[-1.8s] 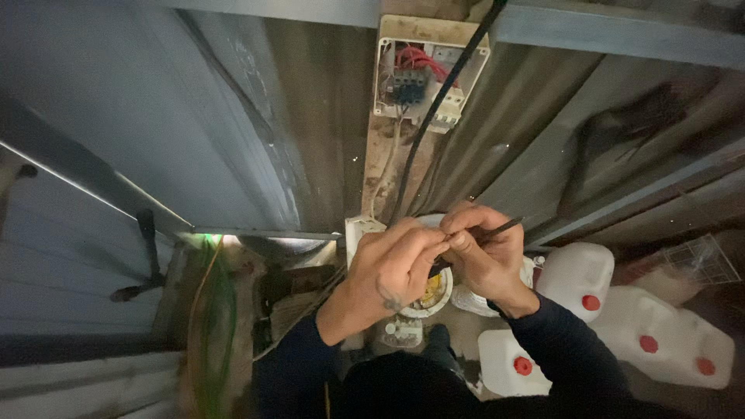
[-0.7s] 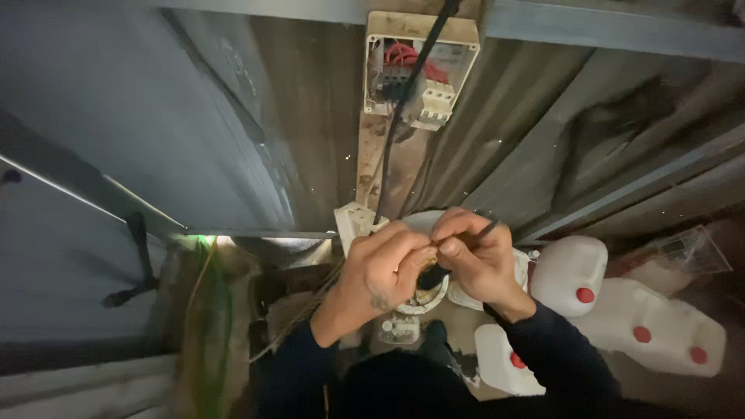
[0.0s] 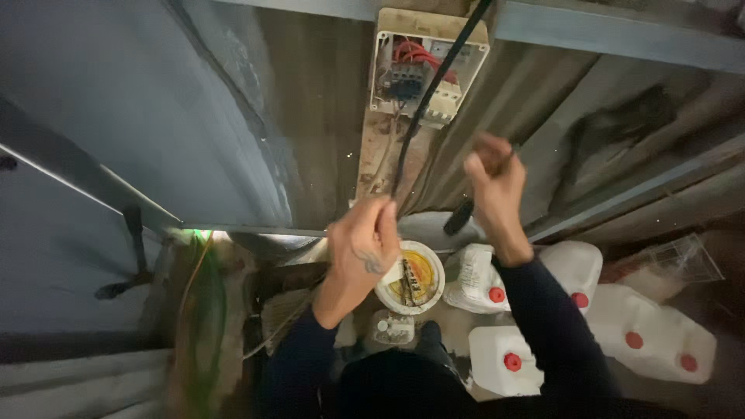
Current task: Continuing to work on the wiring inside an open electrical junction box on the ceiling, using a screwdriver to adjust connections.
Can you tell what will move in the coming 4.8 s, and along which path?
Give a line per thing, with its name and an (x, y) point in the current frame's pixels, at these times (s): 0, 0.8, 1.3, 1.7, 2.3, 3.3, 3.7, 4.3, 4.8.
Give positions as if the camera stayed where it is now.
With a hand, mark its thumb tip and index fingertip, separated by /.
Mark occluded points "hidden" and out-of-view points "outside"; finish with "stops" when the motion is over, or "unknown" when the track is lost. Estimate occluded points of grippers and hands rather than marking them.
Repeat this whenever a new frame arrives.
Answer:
black-handled screwdriver: (475, 198) (453, 193) (439, 189) (440, 192) (445, 197) (449, 325) (456, 340) (538, 175) (531, 154)
white three-pole circuit breaker: (442, 102) (426, 120) (408, 122) (413, 120) (429, 117) (452, 97) (460, 92) (465, 97) (465, 100)
black cable with coloured wire ends: (392, 207) (389, 184) (412, 167) (416, 160) (403, 139) (417, 141) stops
white plastic junction box cover: (339, 208) (324, 196) (352, 208) (334, 201) (352, 187) (359, 183) stops
left hand: (388, 205)/(394, 212) (401, 180)/(401, 197) (412, 165)/(408, 189) (418, 159)/(412, 175) (420, 144)/(402, 129) (438, 125)/(425, 144) (432, 122)/(421, 152) (434, 126)/(418, 113) (436, 128)/(416, 114)
right hand: (467, 159)/(474, 146) (459, 107)/(453, 133) (466, 101)/(423, 124) (469, 100)/(428, 128) (477, 97)/(440, 135) (452, 278)/(422, 297) (454, 351)/(455, 320) (570, 185)/(552, 181) (558, 156)/(544, 165)

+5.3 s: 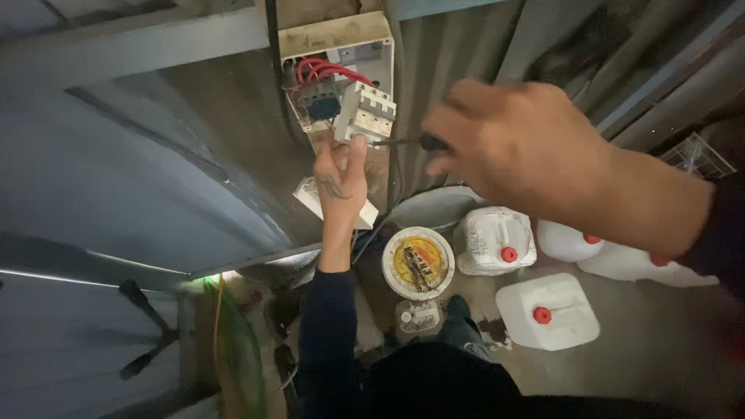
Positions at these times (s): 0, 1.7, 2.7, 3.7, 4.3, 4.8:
black-handled screwdriver: (428, 142) hidden (448, 105) (446, 92) (457, 86) (457, 73)
white three-pole circuit breaker: (365, 114) hidden (380, 104) stops
black cable with coloured wire ends: (352, 155) hidden (362, 148) stops
left hand: (359, 139)/(353, 132) (202, 307)/(197, 307) (372, 127)/(365, 135) (369, 124)/(360, 128) (370, 121)/(355, 150) (368, 120)/(356, 146)
right hand: (436, 164)/(451, 133) (90, 239)/(69, 222) (468, 100)/(491, 66) (463, 50)/(509, 45) (470, 33)/(518, 42) (470, 14)/(513, 21)

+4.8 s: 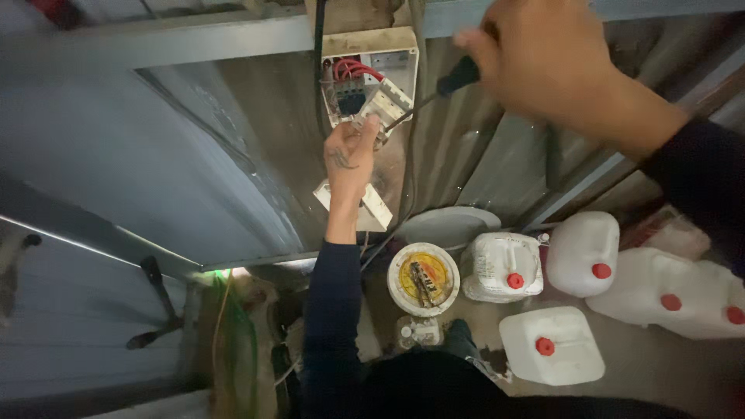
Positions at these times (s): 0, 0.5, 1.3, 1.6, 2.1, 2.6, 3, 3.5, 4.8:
white three-pole circuit breaker: (388, 107) (385, 108) (383, 108) (385, 104) (386, 106) (388, 105) (386, 104) (388, 100) (396, 92)
black cable with coloured wire ends: (368, 143) (369, 143) (367, 143) (369, 140) (372, 141) (375, 140) (372, 140) (374, 138) (392, 138)
left hand: (374, 120)/(363, 144) (374, 118)/(364, 144) (372, 118)/(362, 147) (374, 122)/(365, 152) (379, 122)/(368, 158) (383, 121)/(371, 135) (377, 118)/(367, 138) (378, 116)/(367, 131) (374, 113)/(380, 108)
right hand: (459, 37)/(496, 47) (470, 48)/(501, 56) (463, 30)/(491, 47) (478, 78)/(484, 52) (483, 76)/(492, 36) (481, 41)/(510, 31) (489, 89)/(494, 59) (478, 76)/(514, 69) unknown

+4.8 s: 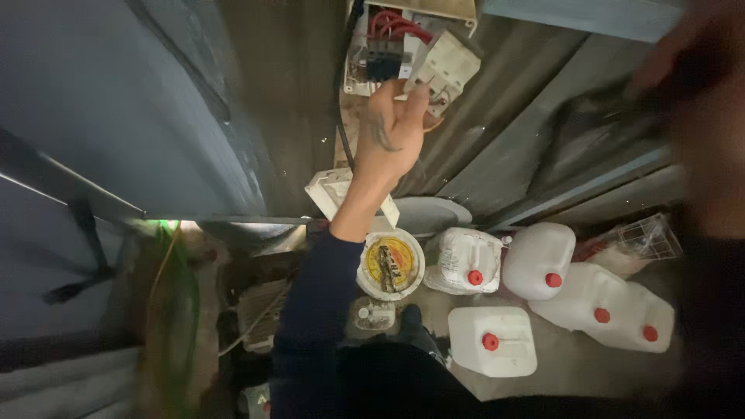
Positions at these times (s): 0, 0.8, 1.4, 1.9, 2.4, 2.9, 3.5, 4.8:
black-handled screwdriver: hidden (467, 170) (470, 182) (474, 194) (474, 200) (456, 195) (445, 196) (423, 197)
white three-pole circuit breaker: (446, 68) (435, 100) stops
black cable with coloured wire ends: (421, 122) (410, 163) (412, 167) (415, 172) (418, 177) (414, 170) (427, 173) (389, 196)
left hand: (412, 87)/(413, 81) (406, 125)/(414, 107) (414, 141)/(425, 149) (416, 163)/(428, 166) (422, 166)/(427, 168) (411, 157)/(410, 160) (435, 166)/(429, 165) (363, 189)/(364, 199)

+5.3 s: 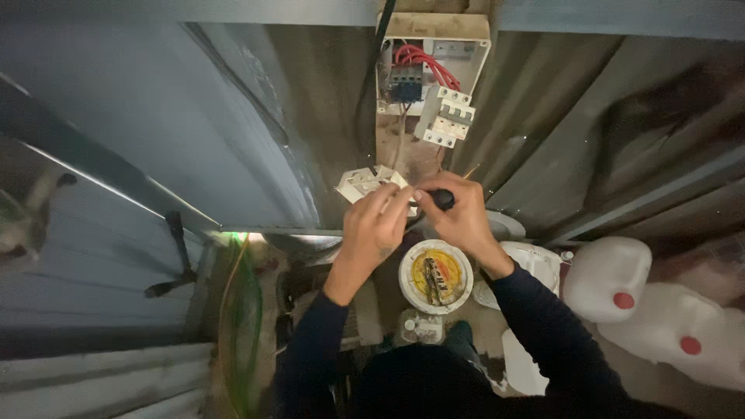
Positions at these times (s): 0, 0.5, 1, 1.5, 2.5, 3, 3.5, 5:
black-handled screwdriver: (440, 200) (441, 206) (445, 204) (444, 206) (456, 204) (450, 210) (457, 204) (458, 203)
left hand: (406, 203)/(410, 188) (395, 194)/(405, 223) (402, 203)/(409, 192) (393, 198)/(394, 204) (416, 203)/(418, 205) (405, 194)/(406, 209) (415, 198)/(411, 192) (420, 198)/(422, 194)
right hand: (416, 190)/(416, 192) (416, 196)/(414, 196) (420, 194)/(416, 195) (420, 195)/(417, 198) (427, 195)/(426, 199) (422, 199)/(418, 197) (431, 193)/(424, 192) (426, 194)/(426, 195)

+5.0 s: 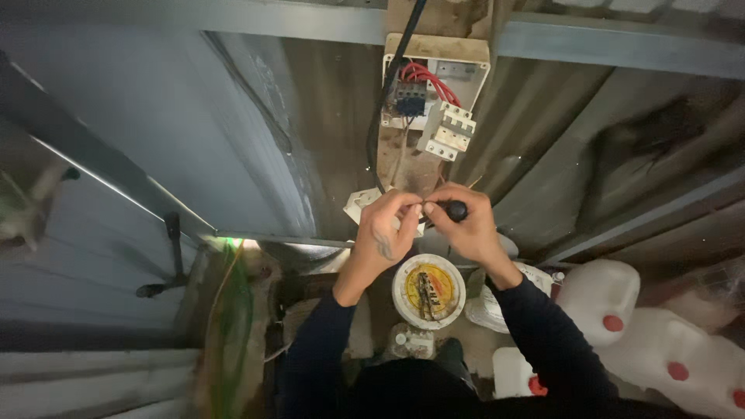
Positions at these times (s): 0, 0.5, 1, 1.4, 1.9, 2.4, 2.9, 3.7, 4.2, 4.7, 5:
black-handled screwdriver: (455, 212) (458, 212) (459, 222) (458, 223) (457, 214) (459, 214) (459, 226) (472, 131) (490, 127) (480, 134) (480, 136)
black cable with coloured wire ends: (423, 211) (426, 209) (435, 206) (433, 206) (431, 205) (430, 209) (441, 195) (428, 202) stops
left hand: (419, 206)/(421, 202) (420, 203)/(428, 191) (428, 208)/(435, 197) (428, 213)/(425, 200) (423, 208)/(420, 195) (429, 205)/(425, 177) (433, 194)/(434, 177) (417, 192)/(427, 177) (424, 180)/(434, 175) (423, 175)/(430, 176) (422, 174)/(429, 177)
right hand: (424, 202)/(424, 203) (430, 200)/(432, 206) (434, 202)/(435, 203) (433, 202)/(431, 204) (432, 201)/(427, 201) (442, 194)/(438, 194) (447, 187)/(447, 187) (440, 143)/(449, 110) (457, 129)/(460, 109) (448, 136)/(450, 113) (449, 138)/(453, 113)

